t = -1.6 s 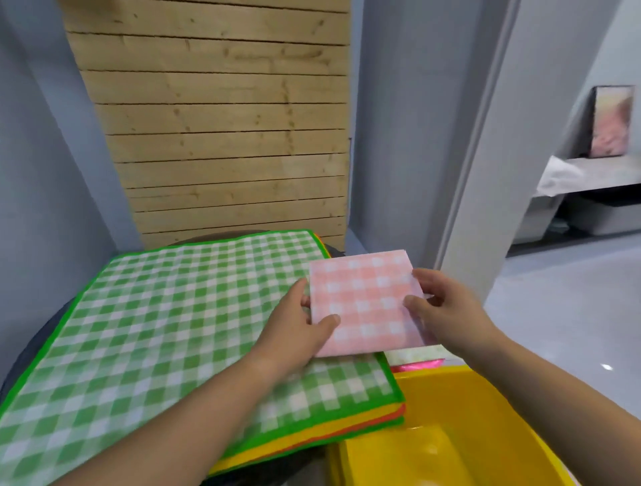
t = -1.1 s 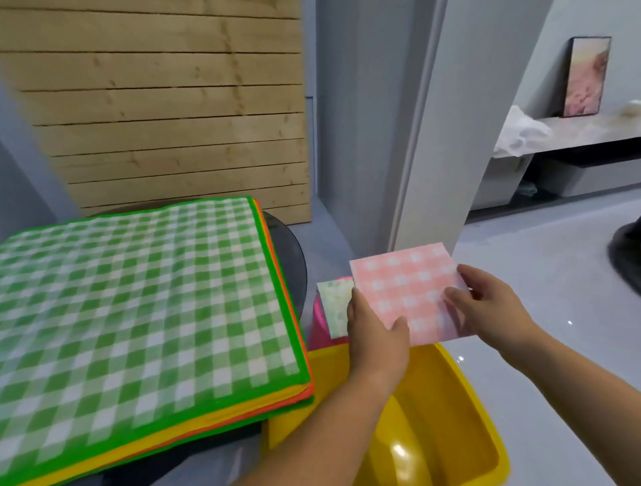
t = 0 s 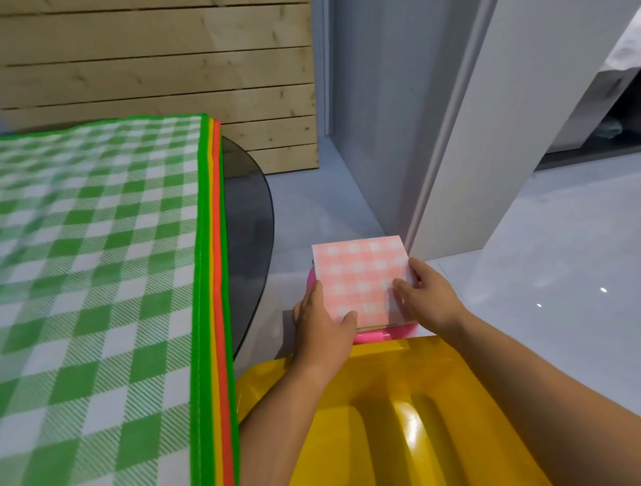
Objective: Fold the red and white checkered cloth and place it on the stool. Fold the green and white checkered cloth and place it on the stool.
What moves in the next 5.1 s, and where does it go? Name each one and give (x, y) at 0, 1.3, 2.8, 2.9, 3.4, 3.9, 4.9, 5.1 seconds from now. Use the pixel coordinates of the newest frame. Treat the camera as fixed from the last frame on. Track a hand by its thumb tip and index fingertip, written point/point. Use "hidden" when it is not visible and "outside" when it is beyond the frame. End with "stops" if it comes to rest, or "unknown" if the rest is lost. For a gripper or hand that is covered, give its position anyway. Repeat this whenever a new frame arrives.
red and white checkered cloth: (363, 283) (341, 298) stops
green and white checkered cloth: (85, 271) (85, 271) (118, 261) (116, 259) (165, 245) (181, 245) (148, 237) (144, 254)

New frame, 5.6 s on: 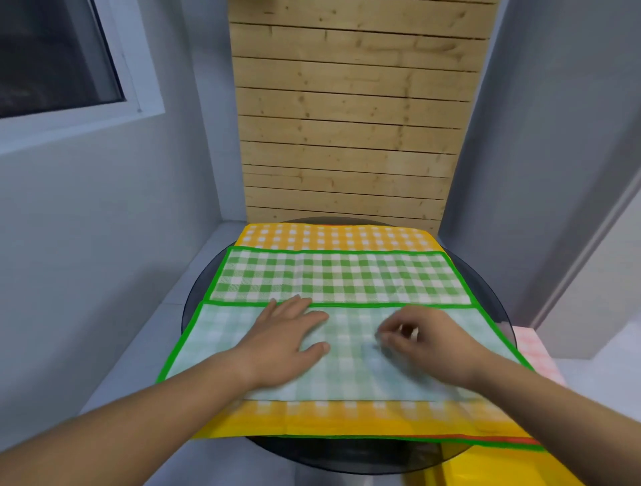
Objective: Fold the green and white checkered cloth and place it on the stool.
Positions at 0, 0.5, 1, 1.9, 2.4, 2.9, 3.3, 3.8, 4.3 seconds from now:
green and white checkered cloth: (340, 321) (334, 322) (335, 315) (350, 355) (350, 355) (344, 347) (333, 331) (357, 324) (359, 334)
left hand: (328, 342)/(330, 311) (328, 341)/(330, 309) (328, 339)/(328, 303) (335, 398)/(347, 348) (334, 407)/(344, 355) (299, 305)/(304, 297) (301, 298)/(305, 293) (340, 361)/(344, 361) (356, 480)/(354, 437)
right hand: (382, 337)/(381, 340) (353, 257)/(362, 247) (365, 235)/(366, 239) (384, 398)/(387, 398) (379, 414)/(381, 398) (407, 363)/(396, 356) (403, 301)/(395, 302) (394, 382)/(391, 370) (399, 482)/(404, 454)

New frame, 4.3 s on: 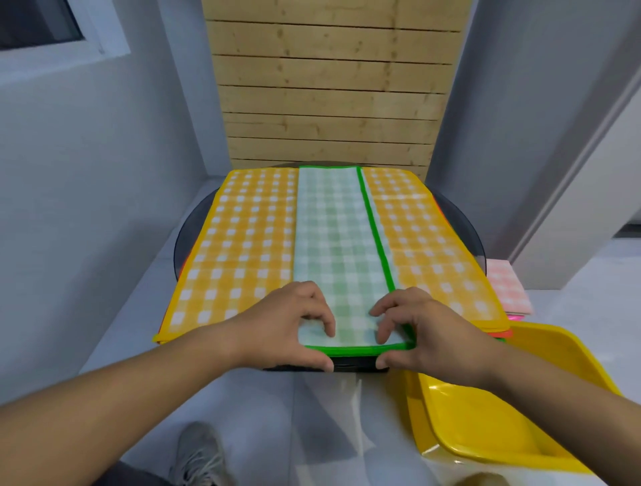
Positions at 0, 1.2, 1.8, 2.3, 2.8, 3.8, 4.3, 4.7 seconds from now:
green and white checkered cloth: (339, 253) (336, 215) (341, 215) (339, 214) (339, 209) (339, 210) (337, 210) (338, 232)
left hand: (337, 367)/(336, 337) (326, 240)/(329, 239) (312, 218)/(303, 201) (323, 222)/(310, 209) (326, 227)/(316, 202) (321, 258)/(319, 253) (314, 251)/(317, 256) (301, 267)/(307, 258)
right hand: (374, 367)/(379, 347) (383, 240)/(385, 234) (369, 209)/(375, 202) (367, 213)/(365, 213) (351, 227)/(362, 205) (364, 259)/(365, 254) (375, 247)/(368, 248) (387, 249)/(380, 256)

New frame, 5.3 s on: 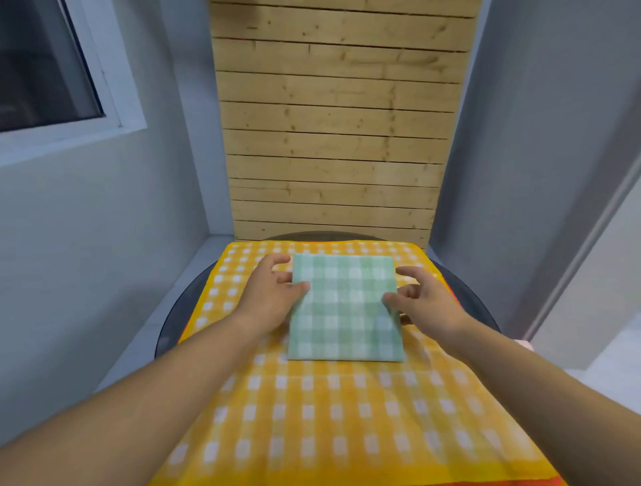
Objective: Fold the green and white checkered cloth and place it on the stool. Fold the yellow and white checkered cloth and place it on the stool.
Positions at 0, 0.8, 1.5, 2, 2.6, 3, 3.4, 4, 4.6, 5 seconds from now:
green and white checkered cloth: (345, 307) (344, 320) (347, 322) (447, 318) outside (563, 383) (520, 363) (514, 366) (529, 366) (529, 366)
left hand: (307, 283)/(291, 260) (327, 322)/(313, 295) (317, 316)/(304, 305) (425, 330)/(394, 278) outside/(599, 361) (565, 400)/(512, 357) (524, 381)/(481, 345) (516, 378)/(485, 350) (612, 397)/(562, 362) (575, 372)/(547, 344)
right hand: (383, 293)/(393, 270) (368, 324)/(372, 301) (377, 312)/(380, 304) (486, 312)/(483, 290) outside (594, 380)/(592, 361) (544, 362)/(541, 352) (535, 366)/(536, 355) (630, 361)/(615, 352) (632, 355)/(609, 360)

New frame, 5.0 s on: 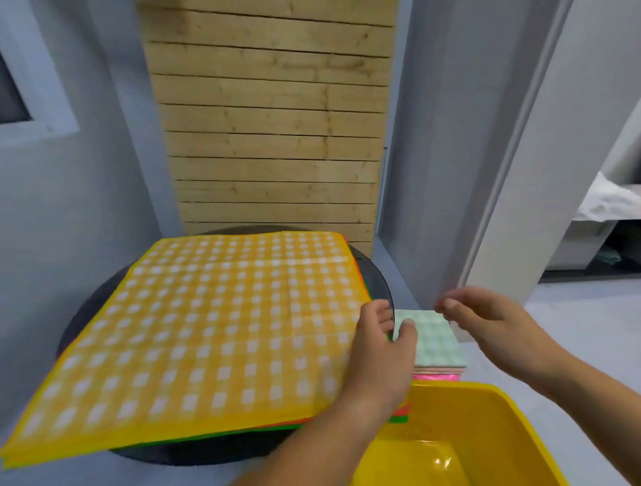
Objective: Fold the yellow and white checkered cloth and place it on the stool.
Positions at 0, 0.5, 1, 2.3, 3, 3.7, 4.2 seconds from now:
yellow and white checkered cloth: (230, 316) (230, 316) (260, 314) (273, 292) (272, 297) (269, 288) (267, 305)
left hand: (409, 318)/(396, 299) (188, 427)/(195, 403) (179, 438)/(190, 407) (204, 254)/(205, 261) (214, 269)/(215, 268) (210, 326)/(214, 321) (194, 341)/(197, 347)
right hand: (445, 299)/(433, 306) (233, 419)/(242, 391) (228, 425)/(235, 417) (265, 251)/(265, 257) (266, 263)/(270, 265) (263, 319)/(263, 320) (265, 336)/(264, 345)

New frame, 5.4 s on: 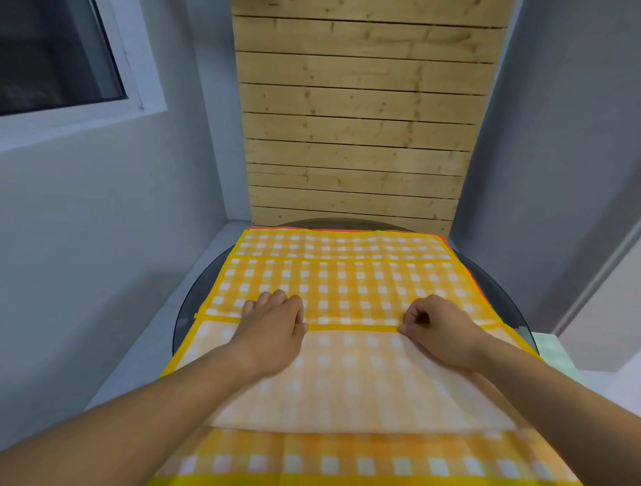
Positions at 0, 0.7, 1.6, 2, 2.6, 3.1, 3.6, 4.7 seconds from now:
yellow and white checkered cloth: (351, 336) (341, 339) (356, 343) (372, 379) (356, 381) (359, 382) (350, 373) (366, 350)
left hand: (304, 317)/(301, 322) (340, 351)/(339, 323) (345, 360)/(337, 336) (374, 418)/(372, 348) (352, 446)/(369, 386) (340, 364)/(350, 348) (307, 330)/(313, 321) (347, 366)/(349, 357)
right hand: (401, 326)/(410, 333) (368, 261)/(371, 254) (392, 276)/(394, 283) (398, 375)/(398, 375) (400, 453)/(398, 451) (399, 450)/(400, 447) (429, 397)/(424, 394) (412, 367)/(410, 354)

